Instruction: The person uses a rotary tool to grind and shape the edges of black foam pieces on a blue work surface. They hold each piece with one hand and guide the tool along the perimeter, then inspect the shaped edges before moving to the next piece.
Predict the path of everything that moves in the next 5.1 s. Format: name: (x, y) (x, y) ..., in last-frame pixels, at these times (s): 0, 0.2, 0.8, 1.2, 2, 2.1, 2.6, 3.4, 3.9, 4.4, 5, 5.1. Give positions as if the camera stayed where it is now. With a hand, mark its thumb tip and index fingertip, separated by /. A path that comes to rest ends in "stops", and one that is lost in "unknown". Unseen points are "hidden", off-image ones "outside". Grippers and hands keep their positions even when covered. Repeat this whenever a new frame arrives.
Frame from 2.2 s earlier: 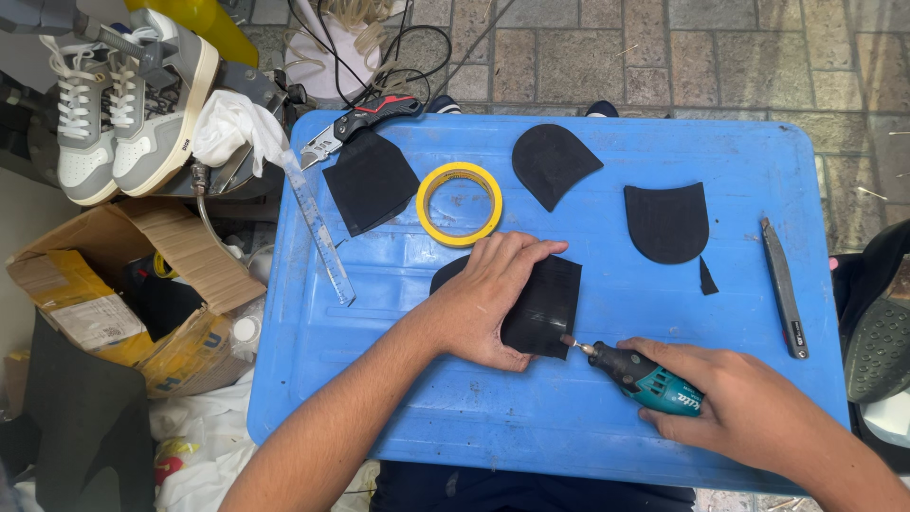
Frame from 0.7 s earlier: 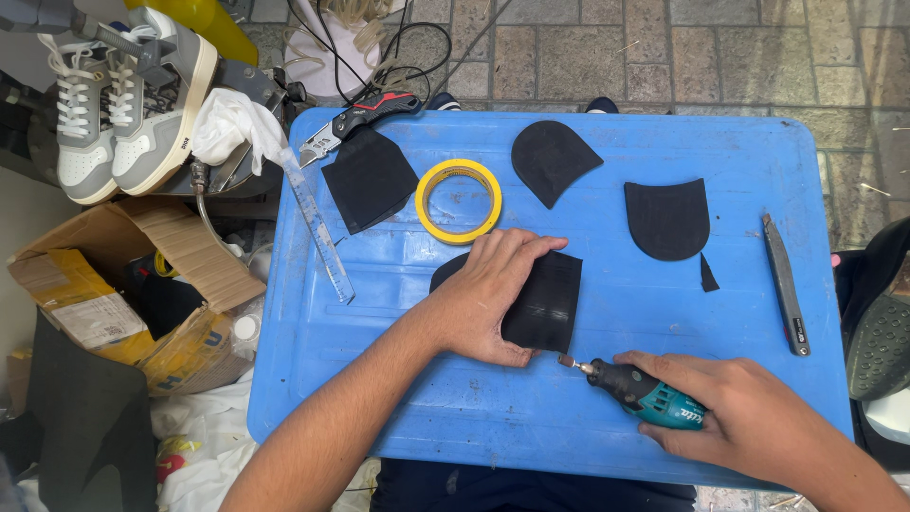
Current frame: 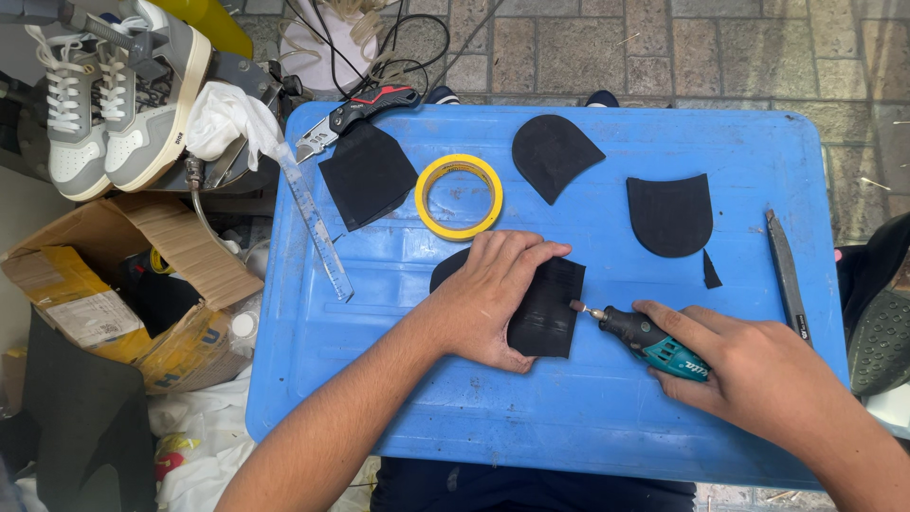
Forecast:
teal and black rotary tool: (655, 344) (650, 359) (648, 381) (660, 355) (662, 324) (661, 324) stops
left hand: (523, 364)/(562, 248) (527, 359)/(559, 241) (526, 360)/(558, 240) (530, 363)/(561, 249) (521, 366)/(563, 263) (520, 365)/(562, 263) (516, 367)/(563, 270) stops
right hand: (658, 384)/(637, 304) (651, 396)/(630, 320) (649, 420)/(623, 341) (655, 397)/(635, 320) (672, 362)/(642, 282) (666, 362)/(640, 283) (670, 369)/(634, 291) (675, 366)/(640, 290) (671, 367)/(635, 290) stops

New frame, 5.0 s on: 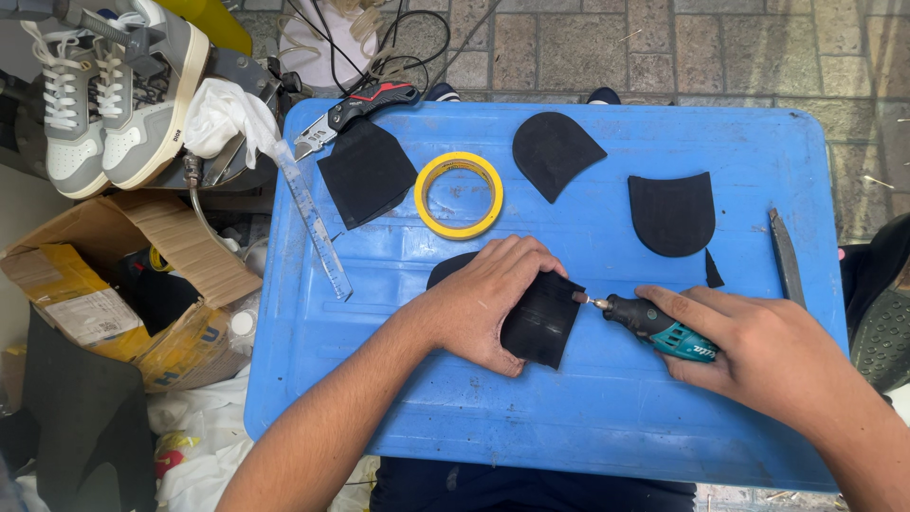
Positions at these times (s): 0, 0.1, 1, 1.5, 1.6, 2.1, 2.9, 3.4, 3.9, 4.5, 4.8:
teal and black rotary tool: (660, 329) (660, 329) (656, 335) (659, 338) (656, 342) (654, 348) (652, 352) (654, 353) (657, 355) (648, 342) (643, 328)
black foam piece with a straight edge: (542, 320) (541, 319) (539, 314) (539, 312) (539, 312) (538, 312) (537, 308) (540, 304) (541, 301) (535, 303) (528, 297)
left hand: (515, 366)/(561, 275) (516, 366)/(561, 274) (515, 363)/(555, 269) (516, 360)/(556, 269) (516, 362)/(557, 271) (515, 361)/(557, 270) (518, 358)/(554, 266) (522, 354)/(553, 262) (528, 351)/(550, 257) (532, 353)/(541, 248) (530, 350)/(535, 244)
right hand: (669, 365)/(636, 289) (669, 366)/(637, 288) (658, 372)/(634, 294) (664, 378)/(638, 300) (661, 379)/(630, 301) (660, 386)/(631, 307) (660, 391)/(635, 315) (659, 389)/(631, 310) (658, 392)/(632, 314) (663, 378)/(631, 305) (628, 362)/(627, 291)

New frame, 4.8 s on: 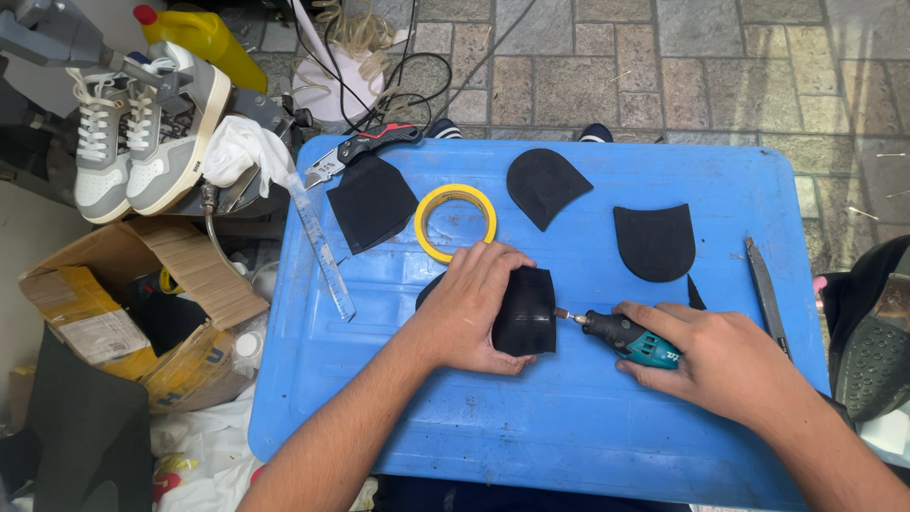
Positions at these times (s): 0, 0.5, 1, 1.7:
left hand: (526, 363)/(530, 262) (516, 353)/(520, 256) (518, 348)/(515, 252) (520, 345)/(514, 248)

